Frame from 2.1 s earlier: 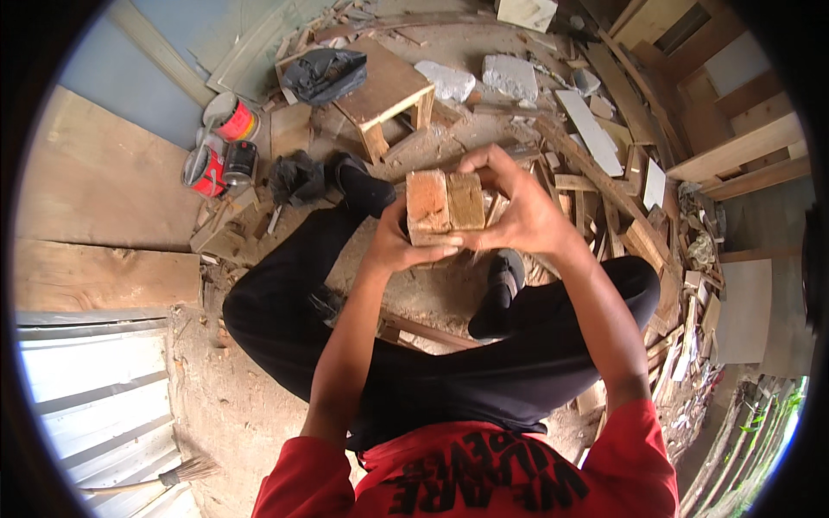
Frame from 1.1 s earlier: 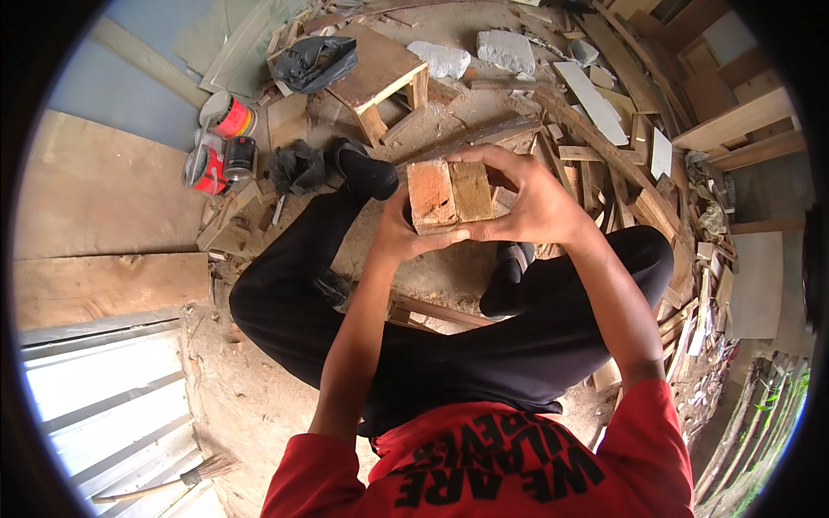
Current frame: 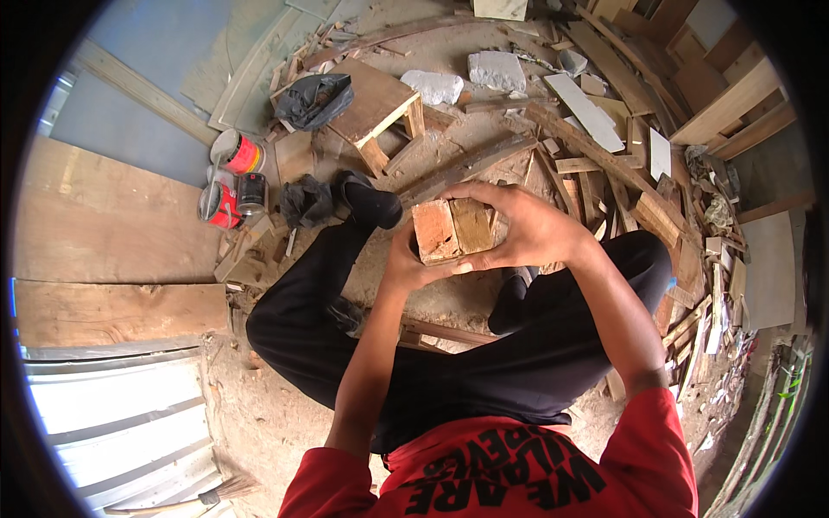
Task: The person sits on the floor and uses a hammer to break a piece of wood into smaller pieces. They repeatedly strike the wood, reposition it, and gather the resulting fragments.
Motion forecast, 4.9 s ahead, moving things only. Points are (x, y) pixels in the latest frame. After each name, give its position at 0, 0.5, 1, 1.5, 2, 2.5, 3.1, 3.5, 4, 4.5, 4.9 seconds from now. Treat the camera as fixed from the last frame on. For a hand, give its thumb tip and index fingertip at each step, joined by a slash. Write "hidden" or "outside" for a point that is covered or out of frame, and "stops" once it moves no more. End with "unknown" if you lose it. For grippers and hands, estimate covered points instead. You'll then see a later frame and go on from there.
yellowish wooden beam: (473, 225) (479, 236) (477, 248) (480, 249) (485, 249) (479, 233) (476, 215) (424, 173) (342, 202) (402, 156) (546, 99)
reddish wooden beam: (435, 231) (443, 240) (441, 251) (444, 252) (448, 249) (443, 232) (438, 214) (390, 184) (335, 229) hidden hidden
left hand: (461, 264)/(443, 210) (465, 272)/(452, 224) (464, 281)/(450, 233) (465, 284)/(452, 228) (469, 283)/(456, 229) (463, 270)/(452, 221) (466, 261)/(451, 213) (439, 227)/(421, 191) (322, 216)/(331, 189) (339, 205)/(333, 184) (315, 192)/(319, 183)
right hand: (468, 268)/(447, 193) (466, 283)/(436, 208) (464, 293)/(433, 222) (470, 289)/(437, 221) (476, 289)/(444, 218) (464, 277)/(441, 205) (459, 265)/(443, 197) (456, 224)/(462, 127) (421, 280)/(433, 228) (458, 200)/(479, 155) (579, 122)/(583, 93)

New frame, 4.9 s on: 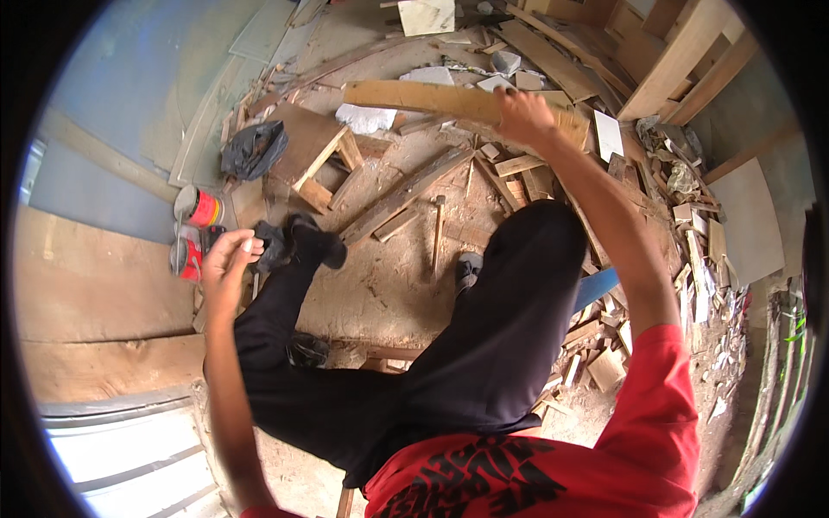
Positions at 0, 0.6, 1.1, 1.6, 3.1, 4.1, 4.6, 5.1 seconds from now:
yellowish wooden beam: (466, 106) (485, 199) stops
long dark-sided beam with attached blocks: (543, 151) (543, 151) (552, 160) (513, 132) (460, 161) (465, 160) (454, 165) (451, 165)
left hand: (248, 243)/(252, 234) (427, 176)/(429, 164) (427, 166)/(428, 161) (439, 141)/(448, 101) (426, 185)/(415, 158) (431, 211)/(426, 182) (425, 216)/(424, 203) (423, 219)/(408, 195)
right hand: (502, 122)/(502, 91) (489, 217)/(511, 200) (547, 169)/(562, 150) (529, 151)/(536, 132) (496, 172)/(521, 173) (522, 158)/(518, 149) (500, 152)/(507, 158) (447, 181)/(457, 183)

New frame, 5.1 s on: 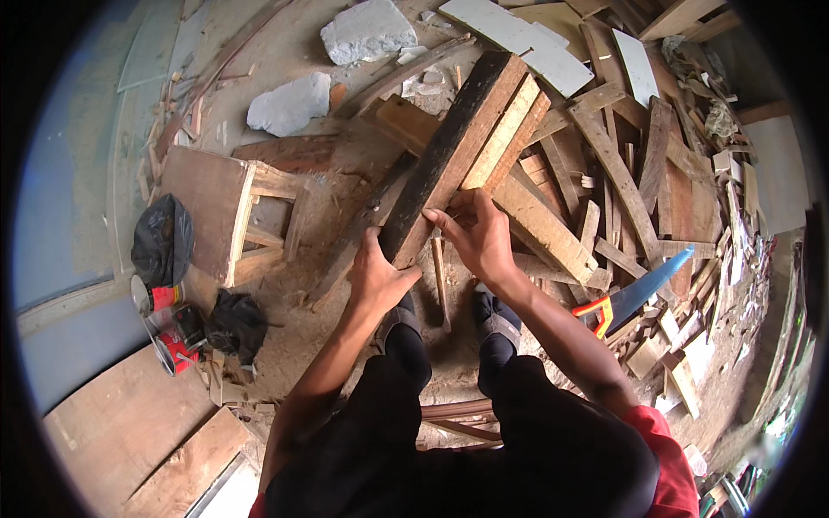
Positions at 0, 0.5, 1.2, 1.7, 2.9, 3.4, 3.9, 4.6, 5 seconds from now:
yellowish wooden beam: (505, 197) (505, 197) (493, 189) (580, 136) (588, 76) (399, 223) (415, 136) (393, 233) (352, 248)
long dark-sided beam with attached blocks: (434, 175) (402, 176) (384, 179) (401, 168) (398, 216) (393, 236) (399, 220) (373, 270) (367, 259)
left hand: (412, 267)/(380, 231) (391, 257)/(371, 231) (384, 240)/(363, 231) (384, 239)/(370, 230) (410, 233)/(393, 200) (363, 261)/(340, 236) (351, 262)/(330, 233) (359, 292)/(301, 269) (271, 321)/(266, 331)
right hand: (436, 217)/(452, 210) (535, 215)/(550, 201) (522, 242)/(544, 204) (566, 158)/(594, 132) (604, 164)/(623, 147) (537, 219)/(522, 170) (529, 175)/(534, 136) (517, 222)/(500, 177) (452, 219)/(432, 179)

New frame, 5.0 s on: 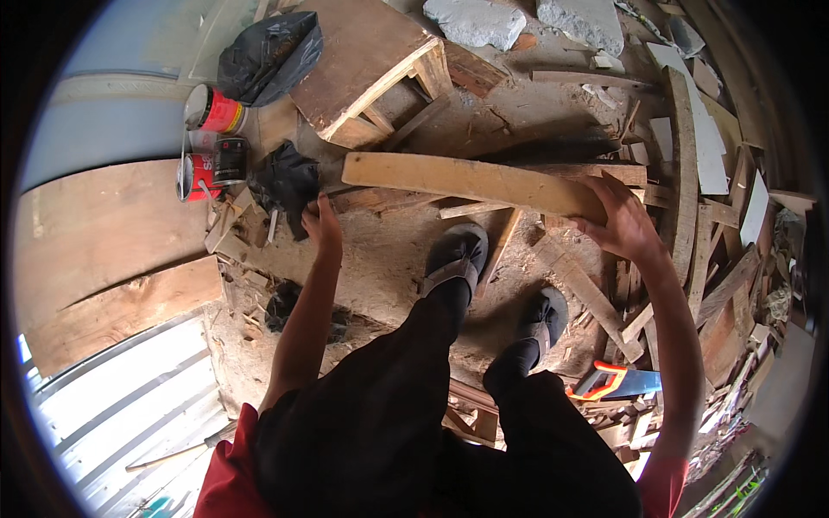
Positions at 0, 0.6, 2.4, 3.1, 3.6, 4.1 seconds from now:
yellowish wooden beam: (479, 181) (454, 183) (675, 405) (664, 397) (664, 409) (671, 386)
long dark-sided beam with attached blocks: (453, 197) (431, 207) (605, 372) (575, 363) (577, 379) (574, 350)
left hand: (325, 196)/(311, 202) (280, 193)/(298, 174) unknown
right hand: (581, 221)/(587, 176) (577, 225)/(580, 174) (573, 332)/(621, 262) (593, 316)/(625, 273) (576, 335)/(632, 262) (565, 334)/(621, 263)

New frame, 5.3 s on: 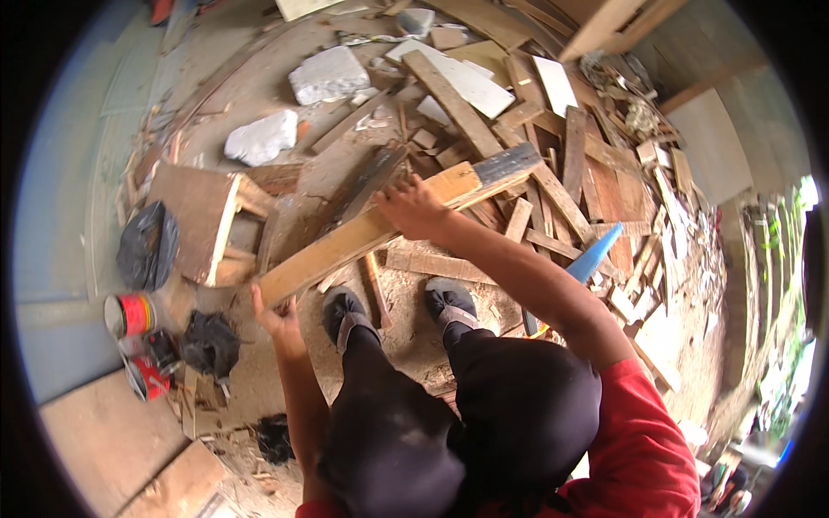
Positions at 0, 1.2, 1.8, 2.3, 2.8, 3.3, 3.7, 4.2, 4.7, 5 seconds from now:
yellowish wooden beam: (369, 231) (355, 249) (377, 248) (359, 243) (360, 236) (350, 225) (356, 232) stops
long dark-sided beam with attached blocks: (421, 223) (433, 215) (436, 218) (457, 200) (463, 194) (415, 213) (420, 214) (433, 215) (445, 211) (438, 213)
hand saw with orange handle: (580, 269) (580, 269) (580, 269) (580, 269) (567, 286) (533, 253) (513, 266) (509, 270) (499, 267) (521, 243)
left hand: (252, 287)/(259, 278) (253, 294)/(264, 286) (319, 276)/(284, 249) (366, 257)/(342, 232) (366, 257)/(341, 231) (363, 248)/(336, 221) (366, 251)/(339, 221) stops
right hand: (400, 218)/(380, 192) (380, 224)/(374, 206) (392, 232)/(383, 213) (415, 234)/(416, 200) (514, 322)/(529, 314) (538, 316)/(545, 324) (537, 336)/(547, 341) (527, 330)/(540, 337) (516, 327)/(529, 330) (532, 324)/(540, 329)

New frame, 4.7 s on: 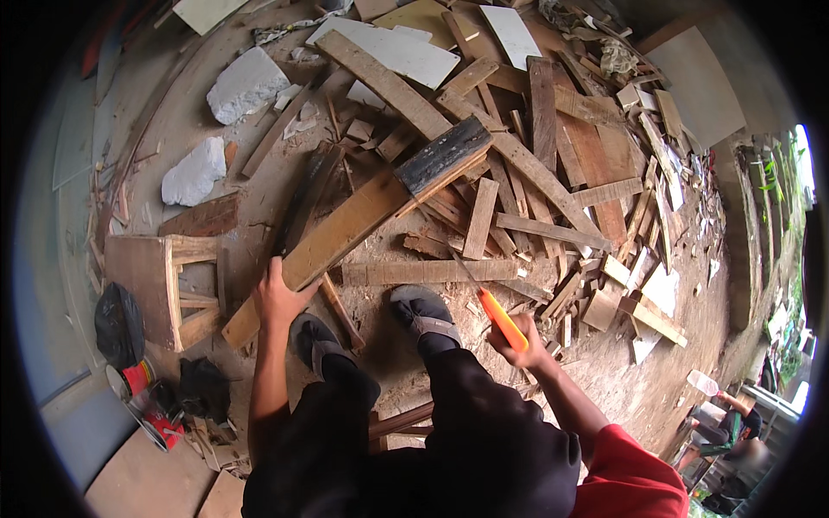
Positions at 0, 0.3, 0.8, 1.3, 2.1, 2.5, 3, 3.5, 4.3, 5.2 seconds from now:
yellowish wooden beam: (320, 249) (316, 250) (313, 255) (300, 236) (321, 258) (278, 219) (261, 223) stops
long dark-sided beam with attached blocks: (395, 210) (386, 213) (392, 200) (356, 213) (383, 233) (384, 223) (368, 237) (359, 247) (359, 247) (356, 240)
hand saw with orange handle: (464, 269) (484, 243) (475, 256) (533, 238) (504, 234) stops
hammer with wooden handle: (337, 308) (337, 308) (337, 308) (337, 308) (337, 308) (337, 308) (337, 308) (337, 308) (336, 310) (363, 311)
left hand: (319, 278)/(286, 259) (319, 276)/(285, 255) (319, 283)/(284, 262) (305, 270)/(286, 252) (319, 287)/(285, 262) (298, 243)/(262, 214) (356, 251)/(331, 229) (292, 292)/(291, 291) (306, 303)/(300, 300) (309, 301)/(278, 276)
right hand: (491, 336)/(506, 339) (505, 339)/(516, 342) (497, 332)/(506, 333) (510, 309)/(522, 313) (447, 195)/(441, 148) (444, 198)/(431, 149) (449, 202)/(434, 164) (379, 271)/(379, 259) (341, 314)/(345, 289) (383, 325)/(387, 319)

